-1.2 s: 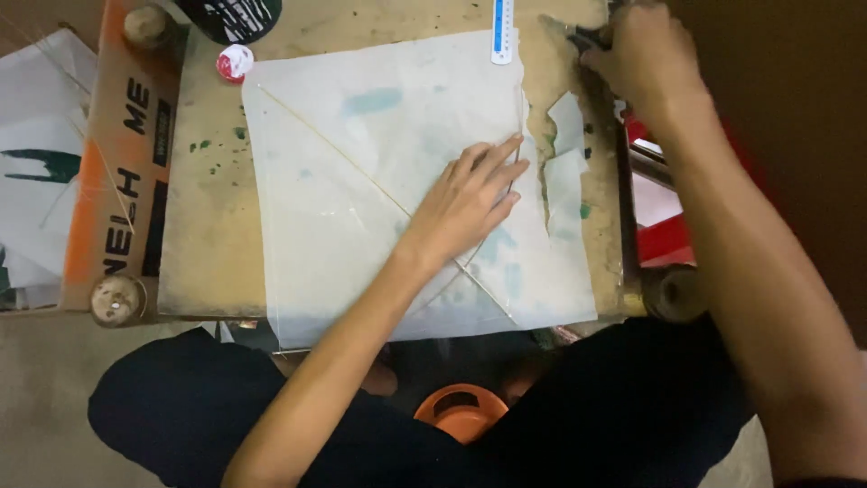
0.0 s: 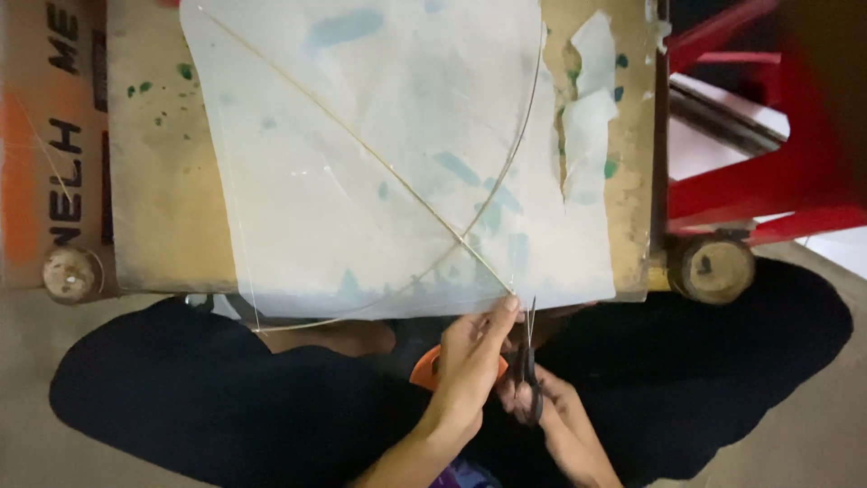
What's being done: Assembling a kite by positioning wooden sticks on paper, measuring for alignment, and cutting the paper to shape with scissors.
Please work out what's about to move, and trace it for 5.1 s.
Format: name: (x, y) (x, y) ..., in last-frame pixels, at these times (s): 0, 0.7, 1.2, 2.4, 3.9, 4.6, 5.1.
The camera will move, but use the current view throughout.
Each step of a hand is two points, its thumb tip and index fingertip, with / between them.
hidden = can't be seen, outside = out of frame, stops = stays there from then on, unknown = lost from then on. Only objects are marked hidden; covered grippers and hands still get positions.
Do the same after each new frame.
black-handled scissors: (528, 355) (529, 356) (527, 353) (530, 348) (532, 324) (526, 312) (525, 313)
left hand: (513, 301)/(526, 321) (507, 306)/(521, 320) (516, 305)/(515, 340) (516, 307)/(525, 323) (518, 309)/(521, 340) (502, 286)/(519, 260) (500, 287)/(515, 256)
right hand: (516, 385)/(506, 406) (520, 387)/(517, 400) (514, 382)/(509, 399) (518, 377)/(505, 383) (520, 351)/(526, 367) (514, 339)/(524, 357) (512, 339)/(524, 358)

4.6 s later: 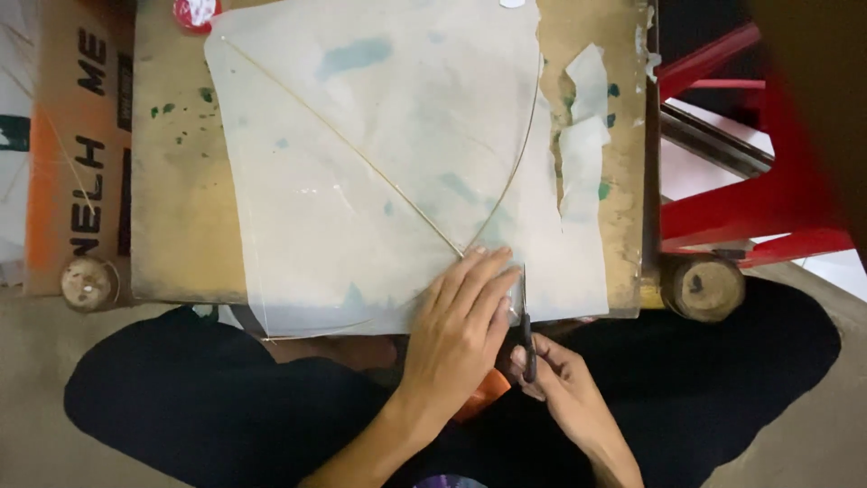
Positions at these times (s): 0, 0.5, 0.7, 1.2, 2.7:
black-handled scissors: (526, 327) (524, 327) (524, 319) (523, 314) (522, 308)
left hand: (502, 300)/(517, 276) (499, 301)/(514, 272) (501, 303)/(514, 273) (501, 304)/(512, 273) (497, 325)/(512, 274)
right hand: (514, 352)/(523, 370) (512, 352)/(524, 371) (512, 347)/(524, 366) (514, 339)/(526, 361) (517, 326)/(534, 360)

